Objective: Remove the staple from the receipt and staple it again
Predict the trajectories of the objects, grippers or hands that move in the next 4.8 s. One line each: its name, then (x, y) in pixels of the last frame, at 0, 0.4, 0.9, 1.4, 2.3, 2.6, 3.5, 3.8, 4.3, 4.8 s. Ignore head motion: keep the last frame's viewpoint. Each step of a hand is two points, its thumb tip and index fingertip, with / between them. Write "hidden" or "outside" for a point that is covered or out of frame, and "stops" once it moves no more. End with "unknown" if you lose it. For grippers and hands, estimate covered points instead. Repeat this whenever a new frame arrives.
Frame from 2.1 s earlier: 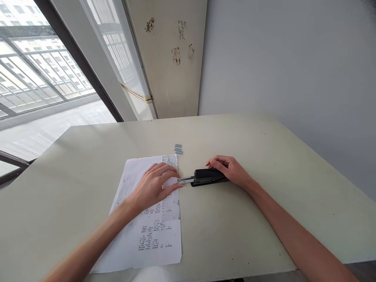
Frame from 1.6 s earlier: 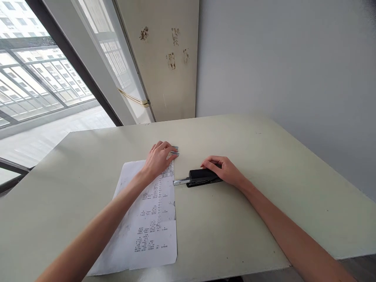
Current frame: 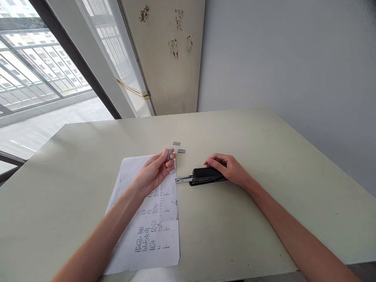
strip of staples: (170, 154) (165, 163) (166, 167) (166, 173) (172, 170) (174, 168) (183, 180) (184, 179) (182, 175) (181, 174)
left hand: (170, 149)/(173, 155) (164, 156)/(174, 155) (166, 162)/(173, 157) (169, 168)/(177, 162) (168, 161)/(177, 161) (176, 171)/(183, 159) (186, 182)/(193, 175) (182, 179)/(184, 180) (181, 174)/(183, 176) (181, 176)/(186, 172)

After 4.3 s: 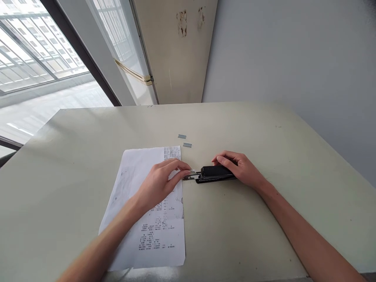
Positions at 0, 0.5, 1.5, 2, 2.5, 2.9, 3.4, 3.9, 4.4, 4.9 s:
black stapler: (216, 174) (216, 174) (216, 173) (216, 181) (214, 186) (214, 185) (213, 187) (210, 188) (212, 188) (213, 184)
white paper with receipts: (146, 207) (146, 207) (146, 207) (146, 207) (146, 207) (146, 207) (146, 207) (147, 206) (147, 217) (158, 231)
strip of staples: (189, 172) (189, 171) (190, 178) (198, 188) hidden hidden hidden hidden hidden hidden
left hand: (189, 171)/(190, 173) (188, 174)/(194, 169) (185, 181)/(185, 178) (195, 192)/(193, 189) (201, 193)/(195, 189) (201, 193)/(196, 190) (202, 191)/(196, 190) (155, 149)/(152, 144) (157, 153)/(152, 158) (169, 160)/(162, 165)
right hand: (218, 156)/(214, 166) (218, 157)/(214, 166) (217, 157)/(214, 165) (218, 158)/(213, 166) (213, 161)/(213, 172) (214, 159)/(215, 172) (213, 162)/(213, 173) (208, 176)/(208, 180) (209, 200)/(210, 190) (206, 193)/(207, 182)

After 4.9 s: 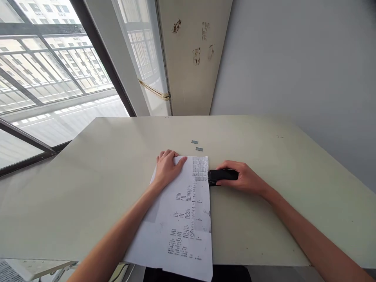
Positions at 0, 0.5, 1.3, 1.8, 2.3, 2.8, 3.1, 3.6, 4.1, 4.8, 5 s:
black stapler: (223, 176) (223, 177) (220, 178) (219, 176) (219, 177) (217, 177) (217, 177) (214, 180) (219, 177) (228, 166) (232, 158)
white paper with receipts: (177, 212) (177, 213) (185, 214) (193, 215) (195, 215) (196, 215) (196, 215) (197, 216) (188, 217) (164, 204) (197, 201)
left hand: (185, 157)/(180, 162) (183, 159)/(179, 162) (203, 213)/(209, 190) (212, 212)/(217, 190) (213, 211)/(218, 190) (215, 211)/(220, 190) (214, 212)/(219, 190) (214, 212)/(219, 190) (202, 208)/(210, 191) (157, 199)/(162, 172) (184, 193)/(190, 170)
right hand: (217, 183)/(218, 176) (218, 181)/(219, 176) (212, 157)/(207, 161) (210, 159)/(206, 163) (209, 159)/(207, 163) (208, 159)/(206, 163) (208, 161)/(206, 164) (204, 165)/(201, 155) (215, 178)/(209, 169) (225, 168)/(228, 164) (230, 159)/(233, 157)

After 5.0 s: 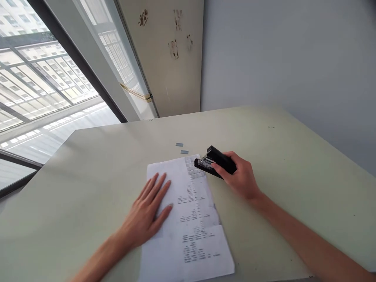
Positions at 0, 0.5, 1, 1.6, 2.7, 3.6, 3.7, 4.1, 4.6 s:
black stapler: (217, 163) (222, 156) (225, 152) (212, 166) (207, 181) (203, 180) (203, 181) (192, 187) (181, 190)
white paper with receipts: (183, 215) hidden hidden (264, 170) stops
strip of staples: hidden hidden hidden hidden hidden (175, 184) (175, 185) (161, 181) (152, 174)
right hand: (214, 165)/(218, 162) (223, 158)/(226, 153) (226, 155)/(229, 148) (213, 168)/(214, 162) (224, 160)/(217, 161) (210, 174)/(208, 170) (206, 183)/(206, 177) (189, 180)/(195, 186) (177, 179)/(182, 187)

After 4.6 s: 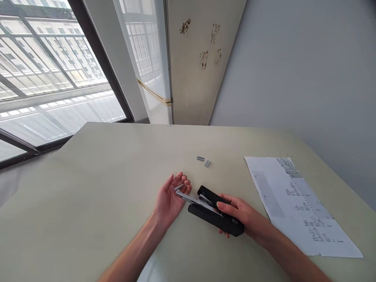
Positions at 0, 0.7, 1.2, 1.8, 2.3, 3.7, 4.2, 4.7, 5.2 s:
black stapler: (215, 211) (216, 190) (180, 164) (182, 161) (182, 161) (182, 161) (182, 161) (183, 157) (182, 154)
strip of staples: (179, 187) (177, 187) (175, 187) (188, 194) (308, 184) hidden (315, 190) stops
left hand: (176, 176)/(180, 175) (191, 181)/(201, 185) (171, 176)/(177, 174) (181, 176)/(196, 175) (181, 175)/(191, 176) (188, 178)/(192, 178) (187, 177)/(193, 173) (190, 172)/(191, 167) (189, 167)/(187, 161)
right hand: (216, 201)/(213, 207) (217, 191)/(218, 184) (184, 166)/(184, 161) (193, 193)/(187, 193) (302, 187)/(302, 188) (299, 185)/(297, 188) (258, 176)/(255, 180) stops

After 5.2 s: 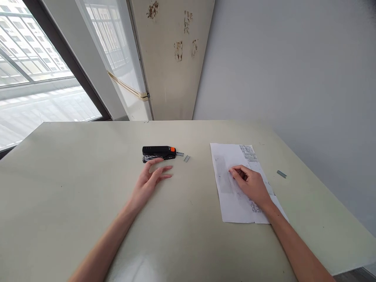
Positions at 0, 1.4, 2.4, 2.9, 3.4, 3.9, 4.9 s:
black stapler: (159, 154) (159, 155) (159, 155) (159, 155) (159, 155) (160, 152) (223, 192)
white paper with receipts: (244, 183) (168, 231) (153, 228) stops
left hand: (164, 167)/(163, 160) (156, 197)/(161, 190) (154, 188)/(157, 177) (153, 188)/(157, 176) (149, 180)/(151, 172) (163, 155)/(161, 147) (224, 196)/(222, 190)
right hand: (232, 170)/(231, 175) (196, 185)/(197, 187) (202, 180)/(202, 183) (201, 180)/(202, 183) (201, 181)/(200, 184) (203, 180)/(201, 183) (227, 159)/(225, 161)

